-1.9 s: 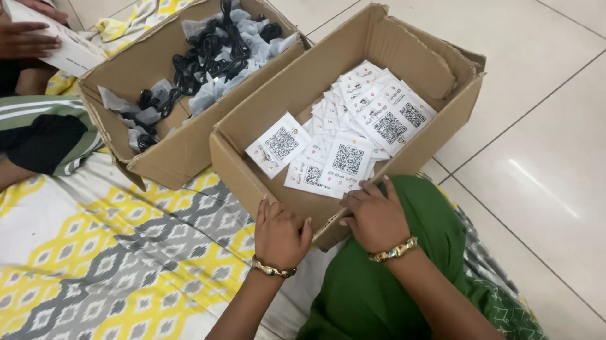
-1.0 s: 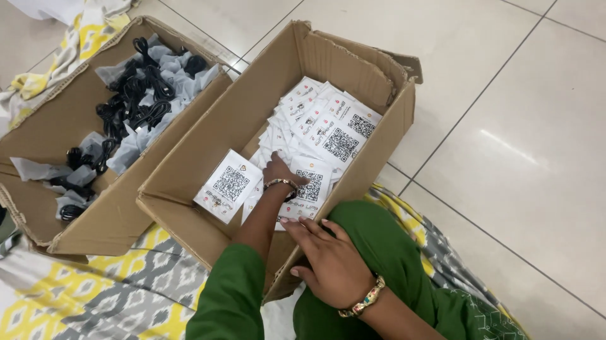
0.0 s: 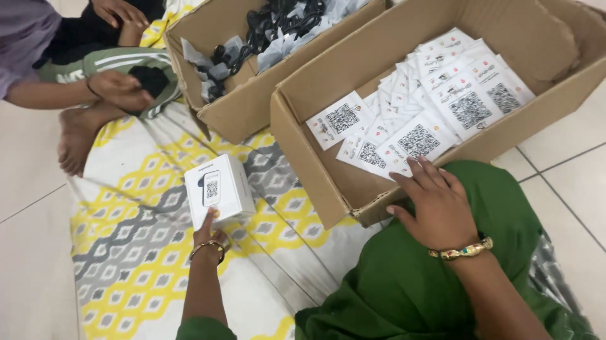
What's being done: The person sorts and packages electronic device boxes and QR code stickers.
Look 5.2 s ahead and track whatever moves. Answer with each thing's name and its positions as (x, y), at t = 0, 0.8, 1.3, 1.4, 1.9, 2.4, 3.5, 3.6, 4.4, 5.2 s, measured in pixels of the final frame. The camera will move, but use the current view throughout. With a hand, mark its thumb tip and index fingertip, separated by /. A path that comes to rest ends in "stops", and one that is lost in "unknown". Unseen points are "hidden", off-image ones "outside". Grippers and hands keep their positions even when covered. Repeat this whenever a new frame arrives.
white product box: (220, 192) (226, 183) (350, 104) (500, 163) outside outside outside outside outside outside
left hand: (214, 210)/(210, 217) (217, 197)/(216, 203) (364, 145)/(353, 67) (548, 183)/(579, 60) outside outside outside outside outside outside
right hand: (394, 208)/(398, 172) (404, 221)/(408, 192) outside outside outside outside outside outside outside outside

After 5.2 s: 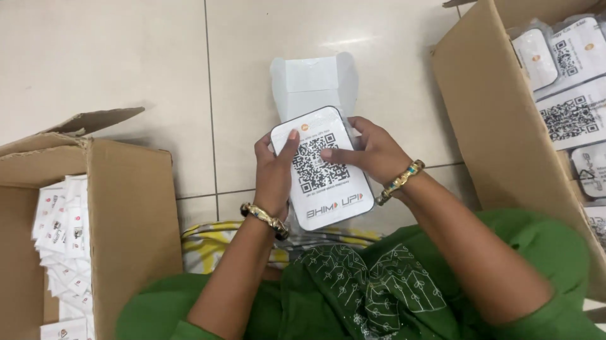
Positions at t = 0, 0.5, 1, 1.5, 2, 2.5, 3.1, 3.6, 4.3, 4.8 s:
white product box: (315, 109) (315, 109) (315, 109) (315, 109) (315, 109) (315, 109) (315, 109) (315, 109) (310, 145) (316, 178)
white QR code payment device: (322, 168) (322, 171) (321, 169) (324, 172) (336, 204) (336, 204) (336, 204) hidden hidden hidden
QR code sticker packet: outside outside outside outside outside outside (54, 306) (320, 179) (317, 179) (310, 207)
left hand: (290, 132)/(283, 133) (313, 183)/(282, 129) (315, 216)/(281, 146) (314, 218)/(298, 145) (93, 281)/(79, 271) outside (39, 329)/(16, 310) (316, 204)/(295, 170) (324, 206)/(300, 173) (305, 197)/(285, 135)
right hand: (320, 161)/(327, 136) (326, 168)/(353, 138) (341, 214)/(343, 130) (340, 212)/(339, 136) (132, 280)/(110, 247) outside/(94, 303) (119, 272)/(113, 224) (340, 175)/(352, 153) (395, 58)/(369, 73) (361, 171)/(360, 128)

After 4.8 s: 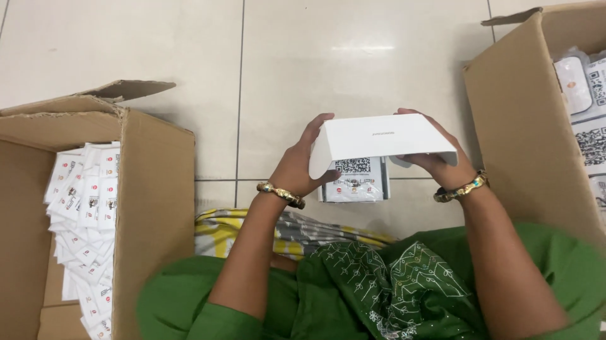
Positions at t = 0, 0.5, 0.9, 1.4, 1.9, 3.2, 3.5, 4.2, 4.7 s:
white product box: (365, 153) (365, 157) (365, 160) (356, 166) (355, 163) (359, 177) (401, 85) hidden hidden
left hand: (339, 177)/(327, 113) (340, 183)/(326, 121) (324, 179)/(326, 124) (303, 177)/(336, 148) (350, 197)/(341, 197) (344, 225)/(363, 196) (384, 129)/(397, 105) (257, 169)/(247, 141) outside
right hand: (399, 156)/(402, 114) (395, 161)/(400, 116) (399, 172)/(404, 118) (419, 188)/(382, 151) (374, 193)/(379, 179) (391, 205)/(377, 182) (426, 125)/(418, 93) (393, 126)/(388, 108) (215, 280)/(194, 253)

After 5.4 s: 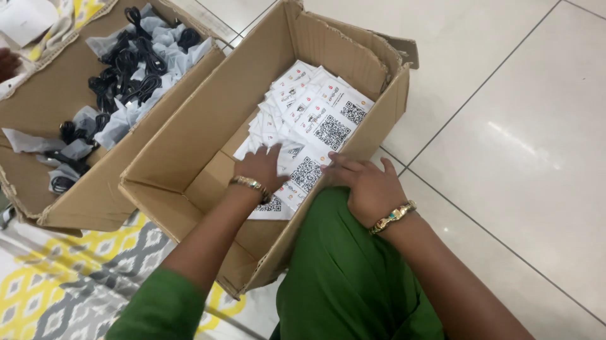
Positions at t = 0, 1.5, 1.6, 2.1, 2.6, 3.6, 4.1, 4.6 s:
pile of QR code stickers: (301, 132) (297, 143) (295, 136) (289, 141) (294, 140) (298, 123) hidden hidden
left hand: (289, 180)/(277, 143) (303, 156)/(296, 123) (317, 155)/(309, 119) (278, 193)/(246, 155) (299, 151)/(263, 130) (307, 141)/(309, 124) (493, 208)/(503, 187) (467, 212)/(468, 194)
right hand: (358, 188)/(328, 172) (363, 190)/(328, 172) (362, 187)/(329, 171) (362, 188)/(328, 171) (363, 189)/(330, 171) (458, 240)/(446, 218) outside outside

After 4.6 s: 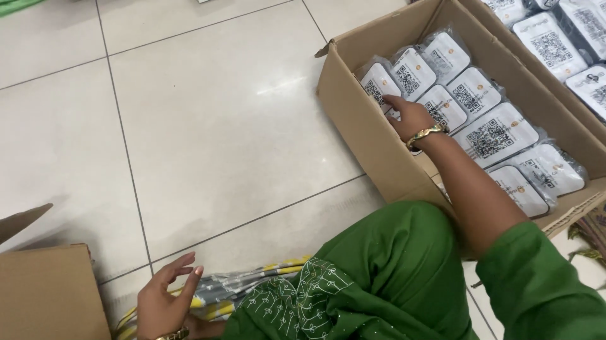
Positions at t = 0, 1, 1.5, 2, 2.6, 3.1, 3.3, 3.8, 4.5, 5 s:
white product box: hidden outside outside outside outside (218, 240) (201, 235) (197, 238) (203, 210) (216, 196)
left hand: (201, 270)/(192, 255) outside outside outside (77, 315)/(25, 284) (247, 269)/(212, 232) (266, 278)/(251, 265) (264, 236)/(259, 217) (261, 246)/(259, 235) (253, 257)/(246, 235)

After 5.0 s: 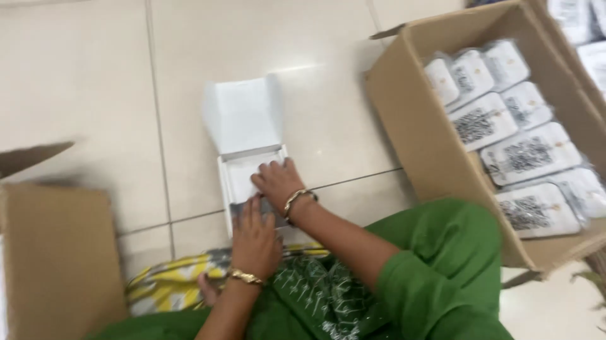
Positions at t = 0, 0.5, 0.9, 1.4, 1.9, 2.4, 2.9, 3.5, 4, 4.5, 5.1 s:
white product box: (252, 170) (272, 150) stops
white QR code payment device: (441, 82) (429, 68) (490, 59) (346, 168) (275, 180) (283, 183) (279, 186) (283, 183) (283, 183) (283, 183) hidden
QR code sticker packet: outside outside outside outside outside outside outside outside (234, 208) (305, 179) (291, 180)
left hand: (273, 241)/(268, 218) (372, 205)/(360, 176) (502, 125)/(497, 77) (330, 139)/(326, 133) (276, 201)/(233, 163) (288, 227)/(255, 168) (219, 249)/(200, 231) outside (206, 195)/(199, 199) (298, 215)/(276, 198) (302, 208)/(286, 176)
right hand: (264, 192)/(257, 180) (430, 74)/(448, 63) (517, 61)/(530, 51) (352, 142)/(350, 118) (282, 174)/(297, 149) (308, 222)/(303, 153) (270, 214)/(257, 160) outside (274, 198)/(267, 179) (327, 172)/(330, 154) (313, 173)/(306, 154)

